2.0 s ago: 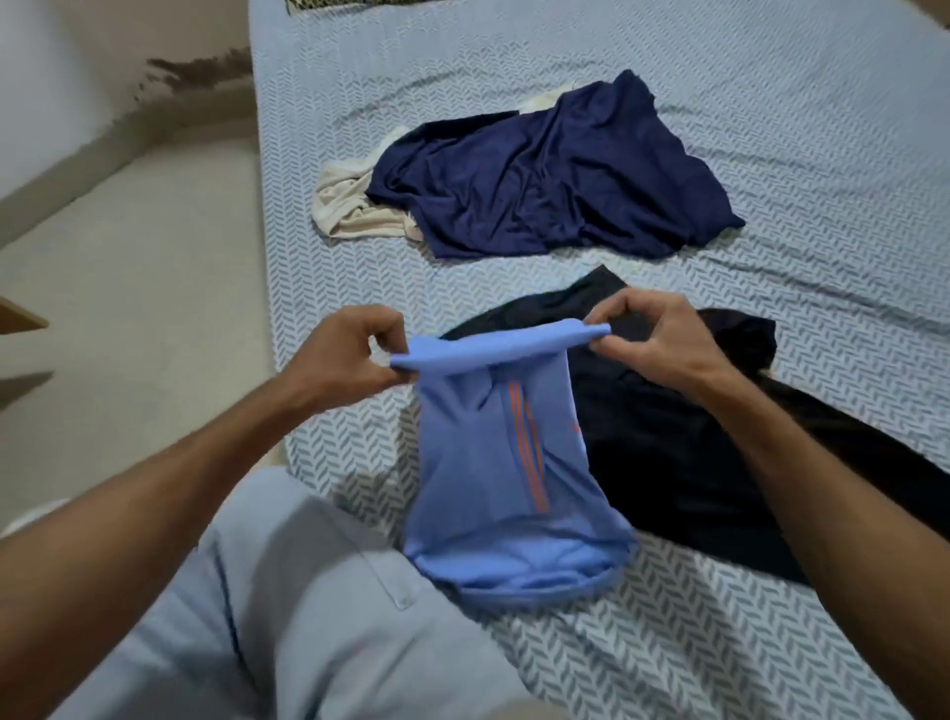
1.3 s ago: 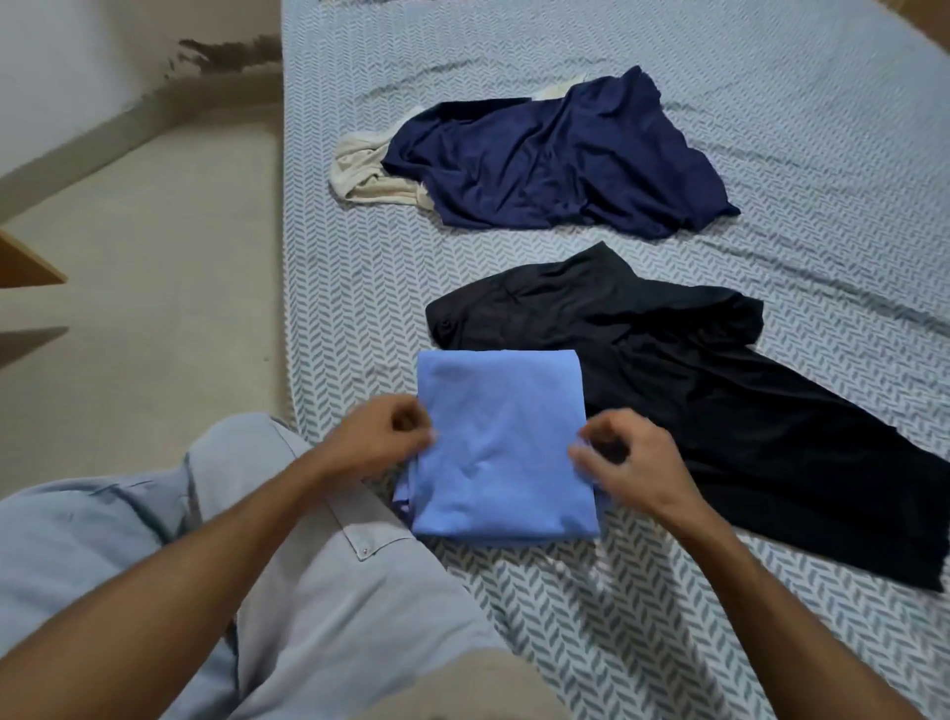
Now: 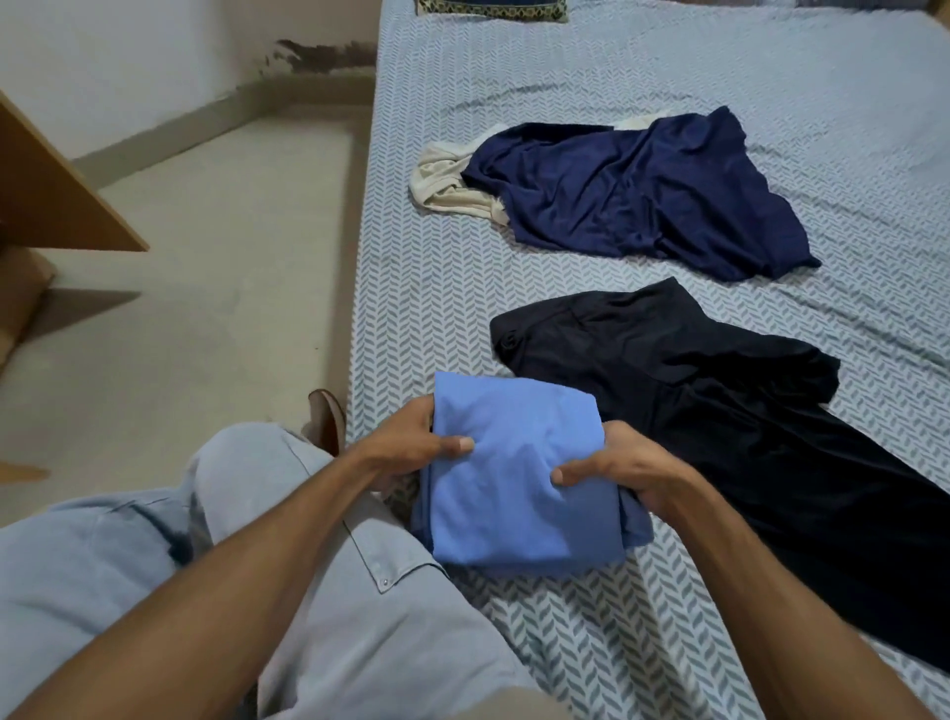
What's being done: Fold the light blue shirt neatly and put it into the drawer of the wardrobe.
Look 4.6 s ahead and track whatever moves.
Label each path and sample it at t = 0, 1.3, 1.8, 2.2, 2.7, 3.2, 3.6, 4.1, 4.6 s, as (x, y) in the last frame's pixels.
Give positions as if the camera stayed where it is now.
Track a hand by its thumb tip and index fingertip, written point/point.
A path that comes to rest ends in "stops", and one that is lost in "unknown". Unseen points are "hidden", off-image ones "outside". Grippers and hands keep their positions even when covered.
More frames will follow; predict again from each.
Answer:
light blue polo shirt: (520, 475) (475, 446) (480, 446) (474, 442) (477, 449) (477, 444) (471, 417) (378, 277) (233, 195)
left hand: (475, 446)/(474, 411) (386, 510)/(426, 497) (418, 393)/(458, 367) (409, 369)/(430, 368) (446, 380)/(446, 344) (437, 414)/(409, 421) (424, 376)/(413, 365) (306, 222)/(303, 198) (142, 131)/(140, 108)
right hand: (555, 487)/(557, 458) (575, 507)/(533, 511) (548, 368)/(506, 359) (524, 363)/(526, 380) (493, 386)/(501, 371) (513, 406)/(540, 432) (499, 384)/(495, 383) (415, 206)/(415, 204) (267, 127)/(271, 132)

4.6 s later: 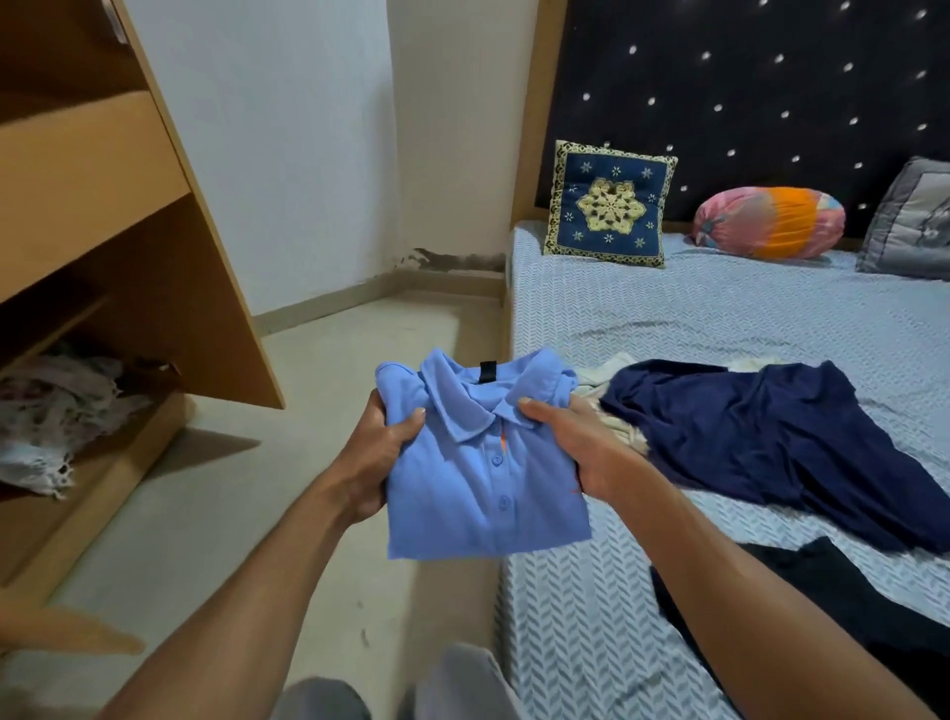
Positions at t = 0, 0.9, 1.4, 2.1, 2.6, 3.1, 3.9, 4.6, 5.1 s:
light blue polo shirt: (484, 457) (154, 41) outside outside outside outside outside outside outside
left hand: (436, 408)/(432, 386) (69, 37)/(80, 28) outside outside unknown
right hand: (520, 406)/(515, 404) outside/(229, 31) outside outside unknown

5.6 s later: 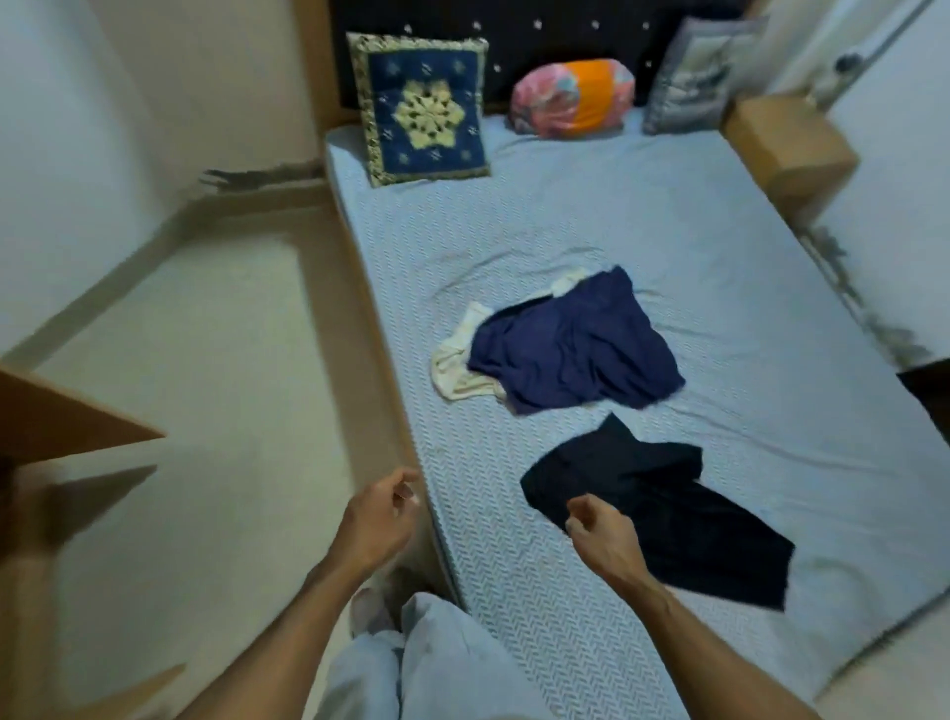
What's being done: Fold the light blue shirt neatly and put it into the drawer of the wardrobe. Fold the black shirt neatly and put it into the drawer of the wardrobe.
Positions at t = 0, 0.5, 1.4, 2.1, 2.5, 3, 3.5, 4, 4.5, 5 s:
black polo shirt: (675, 512) (675, 512) (669, 503) (601, 424) (596, 389) (549, 406) (573, 399) (571, 415) (572, 430) (591, 400)
left hand: (413, 499)/(423, 481) (513, 520)/(520, 505) (574, 493)/(567, 504) (658, 422)/(659, 407) (638, 358)/(648, 356) (682, 398)/(687, 394) (612, 365)/(621, 379) (626, 433)/(627, 421) (657, 502)/(631, 447) (588, 425)/(589, 414)
right hand: (572, 525)/(567, 511) (549, 520)/(580, 480) (592, 502)/(589, 502) (679, 415)/(666, 399) (694, 377)/(696, 352) (656, 408)/(648, 383) (680, 415)/(680, 392) (723, 387)/(714, 381) (712, 495)/(693, 454) (755, 412)/(758, 406)

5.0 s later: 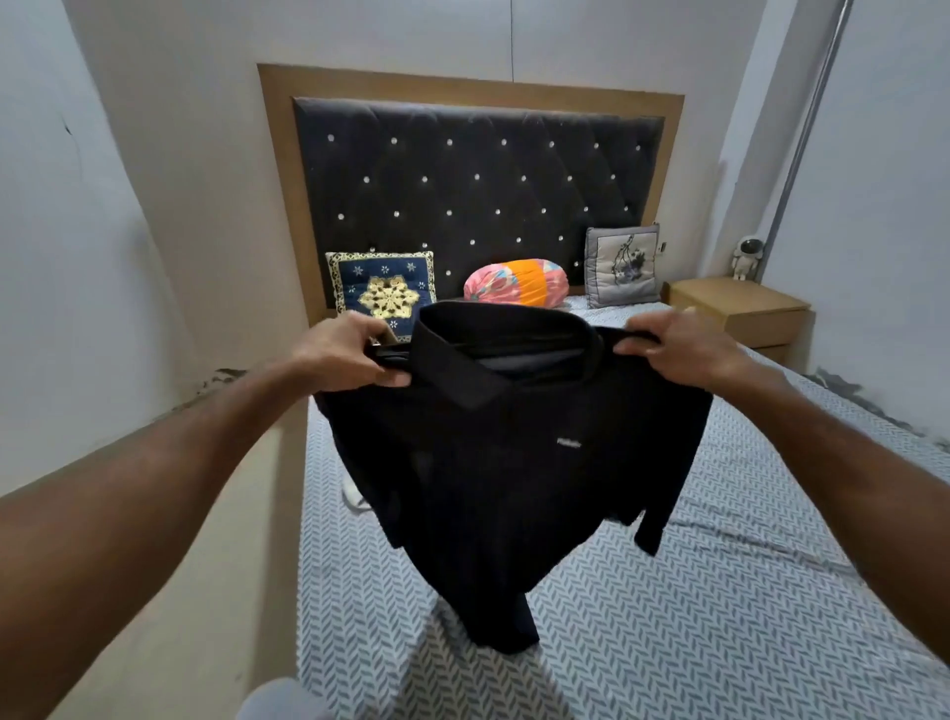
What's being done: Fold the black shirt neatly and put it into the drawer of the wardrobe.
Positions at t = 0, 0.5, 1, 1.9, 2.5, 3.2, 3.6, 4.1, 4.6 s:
black polo shirt: (497, 460) (527, 508) (537, 551) (522, 381) (521, 554) (518, 560) (523, 581) (525, 594) (519, 586)
left hand: (401, 381)/(397, 364) (360, 393)/(383, 399) (421, 467)/(433, 477) (391, 386)/(410, 393) outside/(401, 674) outside outside outside outside
right hand: (610, 348)/(620, 349) (662, 444)/(662, 459) (652, 474)/(639, 477) (653, 408)/(617, 383) (662, 714)/(636, 637) outside outside outside (682, 667)/(685, 655)

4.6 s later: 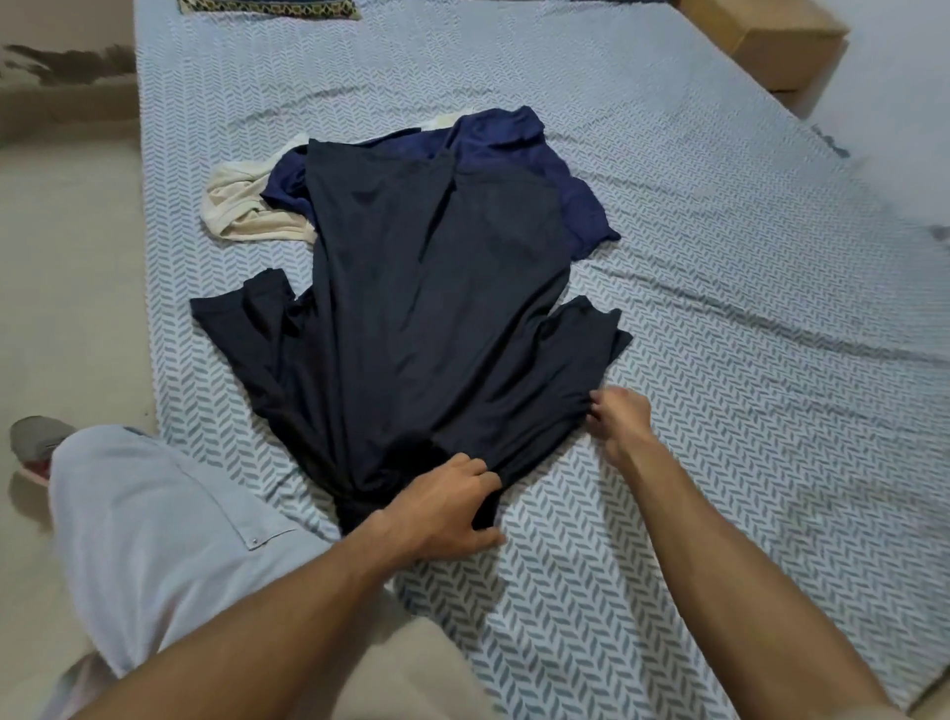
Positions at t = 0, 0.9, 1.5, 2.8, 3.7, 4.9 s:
black polo shirt: (423, 327) (448, 343) (457, 340) (418, 357) (397, 337) (372, 314)
left hand: (504, 536)/(495, 489) (499, 531)/(522, 487) (258, 404)/(258, 383) (126, 414)/(109, 407) (287, 316)/(275, 312) (272, 309)/(253, 313)
right hand: (587, 403)/(592, 393) (682, 411)/(708, 408) (322, 426)/(331, 416) (227, 501)/(197, 473) (311, 173)/(298, 168) (311, 137)/(305, 123)

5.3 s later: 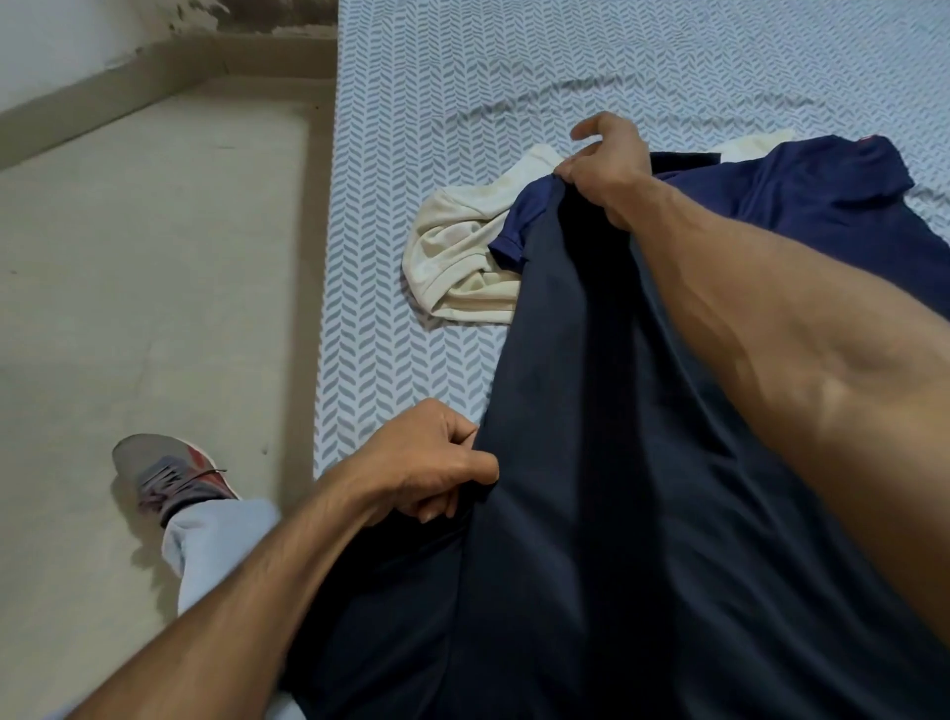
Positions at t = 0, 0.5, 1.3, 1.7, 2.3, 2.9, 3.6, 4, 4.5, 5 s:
black polo shirt: (661, 512) (707, 544) (763, 449) (821, 442) (835, 450) (741, 441) (724, 465) (695, 516) (761, 618) outside
left hand: (488, 474)/(472, 477) (502, 456)/(470, 401) (909, 321)/(891, 307) (946, 286)/outside outside (787, 262)/(769, 248) (768, 300)/(787, 253) (726, 562)/(726, 468) outside outside
right hand: (569, 173)/(572, 137) (760, 238)/(770, 210) outside outside outside outside outside outside outside outside

